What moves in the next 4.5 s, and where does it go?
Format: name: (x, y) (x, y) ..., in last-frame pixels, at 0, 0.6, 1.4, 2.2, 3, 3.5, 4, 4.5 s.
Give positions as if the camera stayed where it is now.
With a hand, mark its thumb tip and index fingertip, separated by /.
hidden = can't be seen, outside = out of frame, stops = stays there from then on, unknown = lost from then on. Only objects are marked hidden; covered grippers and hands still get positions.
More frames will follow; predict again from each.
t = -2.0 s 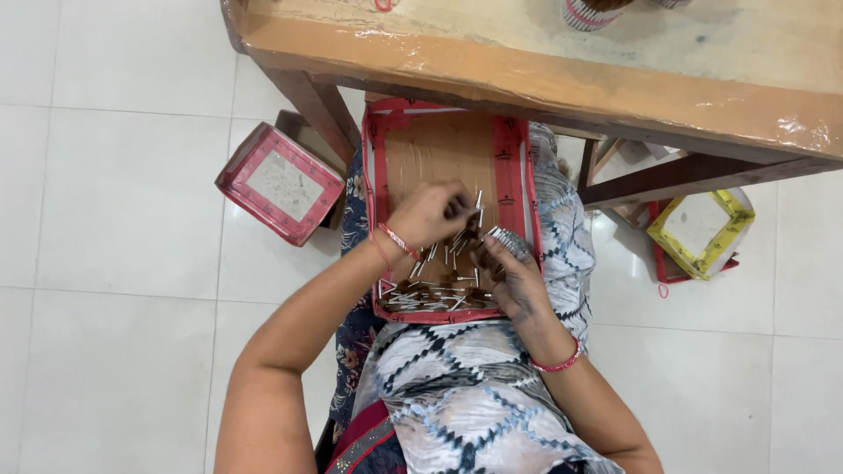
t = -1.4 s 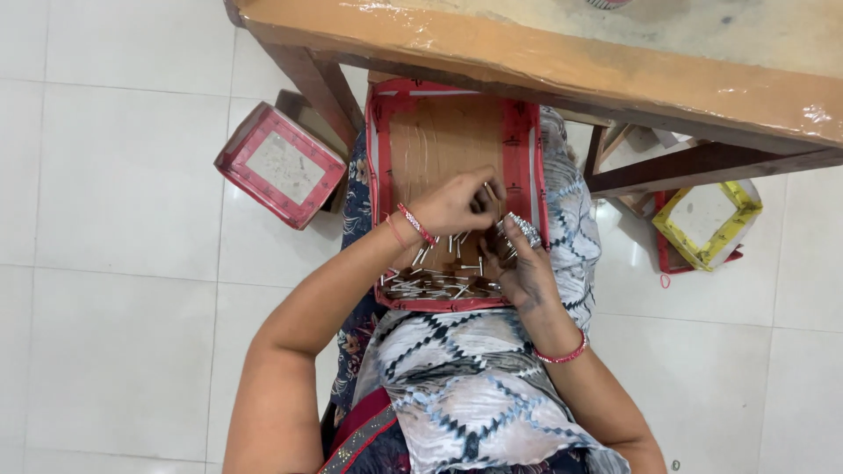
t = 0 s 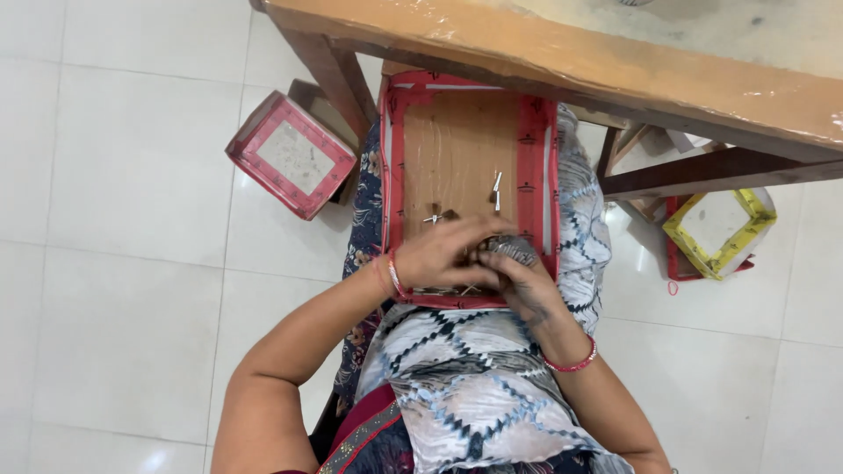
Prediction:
bundle of brush heads with silver ferrules: (507, 252) (500, 247) (501, 249) (514, 239) (570, 234) (527, 233) (497, 252) (509, 244)
left hand: (490, 272)/(506, 226) (479, 245)/(479, 225) (478, 277)/(490, 250) (482, 236)/(483, 219) (494, 200)/(479, 180) (489, 232)/(489, 212) (464, 242)/(464, 219) (426, 268)/(432, 257)
right hand: (494, 258)/(487, 246) (495, 239)/(485, 234) (489, 244)/(482, 237) (502, 234)/(500, 228) (560, 226)/(558, 218) (516, 227)/(509, 218) (494, 236)/(482, 235) (494, 241)/(492, 235)

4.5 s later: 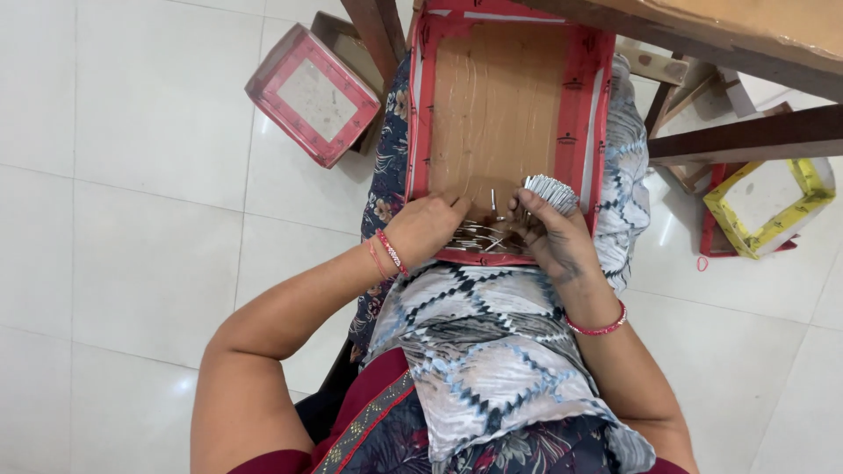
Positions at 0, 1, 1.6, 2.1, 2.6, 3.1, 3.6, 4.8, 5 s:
bundle of brush heads with silver ferrules: (545, 200) (550, 190) (546, 194) (549, 195) (574, 186) (547, 202) hidden (561, 197) (552, 199)
left hand: (451, 220)/(459, 209) (507, 182)/(499, 171) (502, 224)/(524, 209) (535, 239)/(571, 175) (510, 189)/(503, 183) (526, 241)/(572, 163) (522, 264)/(563, 223) (457, 194)/(462, 175) (477, 199)/(482, 182)
right hand: (529, 195)/(528, 189) (537, 182)/(535, 173) (535, 185)/(523, 183) (535, 188)/(529, 178) (568, 170)/(556, 166) (519, 200)/(519, 179) (508, 234)/(507, 200) (535, 197)/(538, 190) (528, 200)/(531, 191)

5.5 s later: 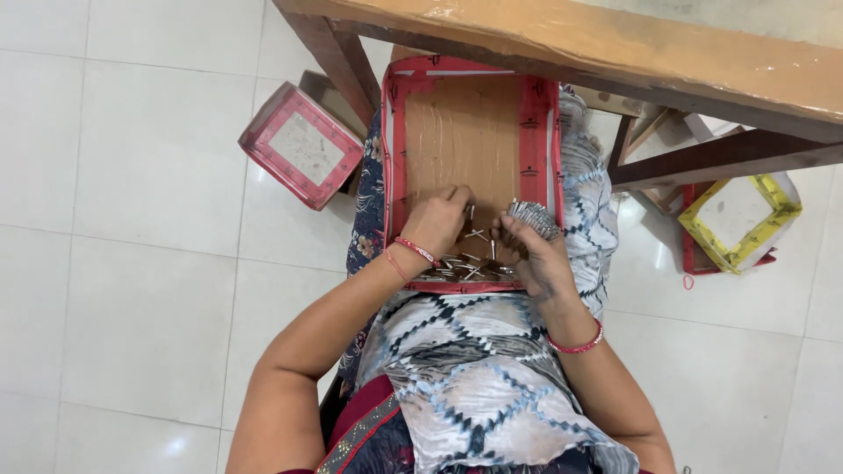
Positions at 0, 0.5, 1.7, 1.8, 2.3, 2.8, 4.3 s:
bundle of brush heads with silver ferrules: (529, 222) (527, 223) (544, 220) (549, 221) (569, 226) (539, 214) (608, 217)
left hand: (464, 211)/(460, 197) (485, 212)/(484, 194) (507, 226)/(503, 208) (511, 234)/(504, 215) (484, 234)/(483, 218) (482, 221)/(484, 194) (519, 249)/(532, 234)
right hand: (509, 220)/(508, 211) (509, 217)/(509, 210) (525, 219)/(525, 208) (531, 219)/(531, 211) (550, 218)/(551, 210) (526, 210)/(520, 204) (589, 211)/(590, 199)

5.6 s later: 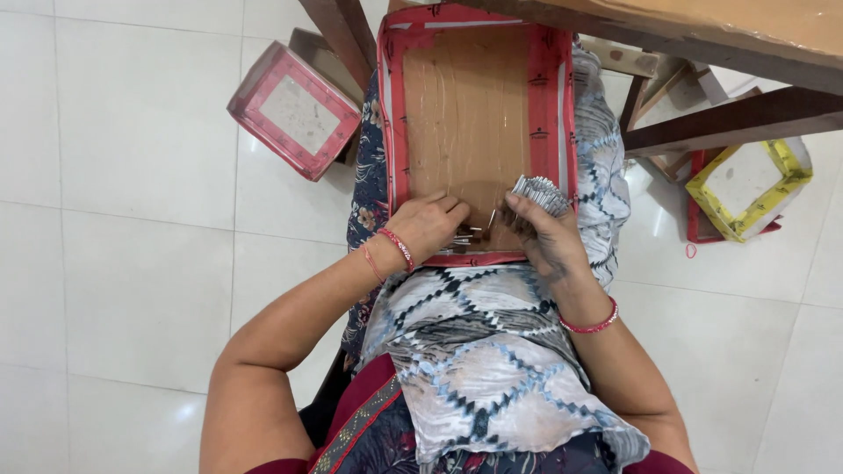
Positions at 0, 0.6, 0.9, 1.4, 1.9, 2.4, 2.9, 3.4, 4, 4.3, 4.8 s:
bundle of brush heads with silver ferrules: (535, 201) (534, 196) (526, 199) (522, 205) (567, 187) (526, 195) (543, 195) (547, 194) (527, 199) (524, 200) (533, 188)
left hand: (453, 230)/(460, 215) (475, 194)/(479, 179) (485, 218)/(497, 200) (512, 240)/(546, 170) (468, 182)/(462, 167) (483, 198)/(488, 181) (471, 189)/(470, 174) (474, 183)/(485, 170) (418, 229)/(423, 219) (435, 216)/(428, 202) (485, 207)/(481, 188)
right hand: (515, 199)/(518, 187) (516, 190)/(513, 187) (518, 191)/(501, 182) (502, 209)/(497, 189) (545, 184)/(547, 178) (498, 203)/(503, 186) (520, 194)/(524, 186) (527, 188)/(528, 182) (507, 194)/(511, 184) (503, 198)/(507, 191) (515, 180)/(513, 175)

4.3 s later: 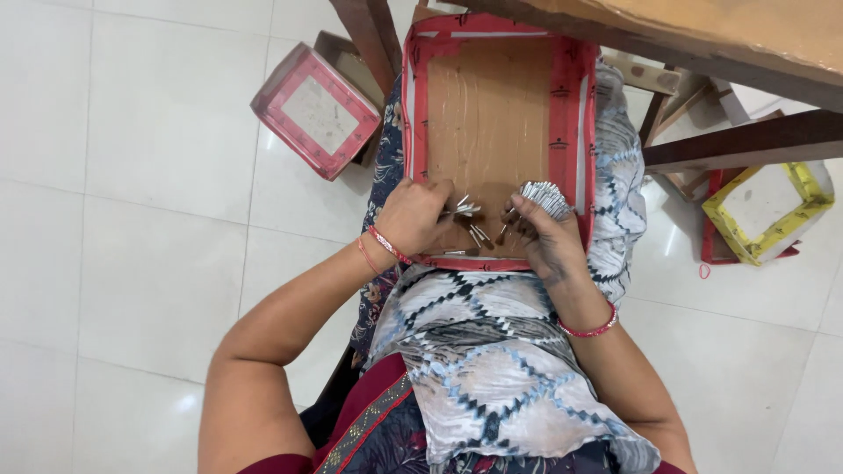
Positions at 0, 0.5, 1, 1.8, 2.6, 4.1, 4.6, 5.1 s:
bundle of brush heads with silver ferrules: (540, 204) (550, 193) (543, 193) (535, 224) (524, 207) (564, 192) stops
left hand: (450, 216)/(444, 201) (502, 208)/(499, 190) (496, 185)/(499, 174) (516, 249)/(561, 211) (497, 224)/(512, 205) (473, 197)/(489, 175) (513, 200)/(522, 181) (523, 203)/(526, 176)
right hand: (520, 201)/(524, 195) (532, 183)/(530, 179) (526, 192)/(528, 178) (506, 220)/(510, 181) (522, 204)/(507, 202) (540, 190)/(544, 182) (548, 194)/(546, 189) (535, 192)/(536, 174)

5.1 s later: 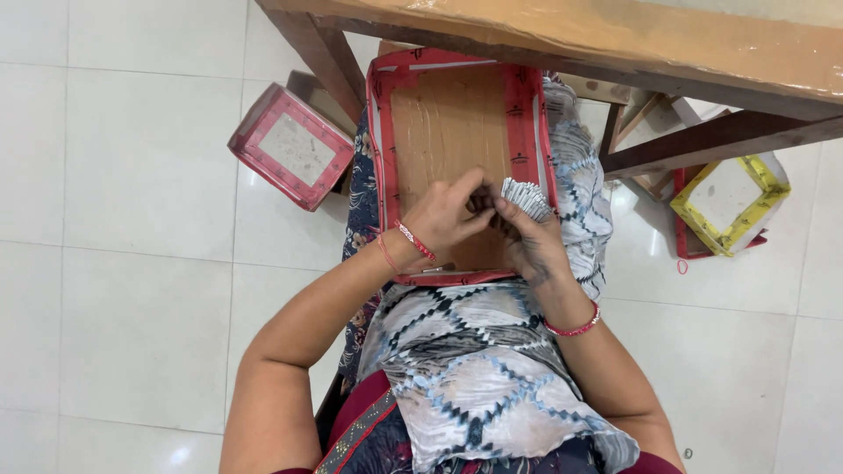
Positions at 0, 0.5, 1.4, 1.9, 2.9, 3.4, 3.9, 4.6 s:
bundle of brush heads with silver ferrules: (523, 203) (534, 202) (517, 207) (502, 218) (514, 239) (520, 217) (528, 228) (563, 156)
left hand: (491, 214)/(490, 189) (464, 226)/(460, 201) (447, 243)/(457, 226) (495, 262)/(502, 182) (499, 268)/(526, 219) (522, 113)/(525, 76) outside (474, 137)/(483, 120)
right hand: (502, 203)/(501, 186) (516, 202)/(519, 197) (500, 208)/(500, 199) (488, 227)/(484, 205) (488, 240)/(485, 212) (496, 231)/(503, 213) (506, 244)/(508, 224) (541, 171)/(541, 131)

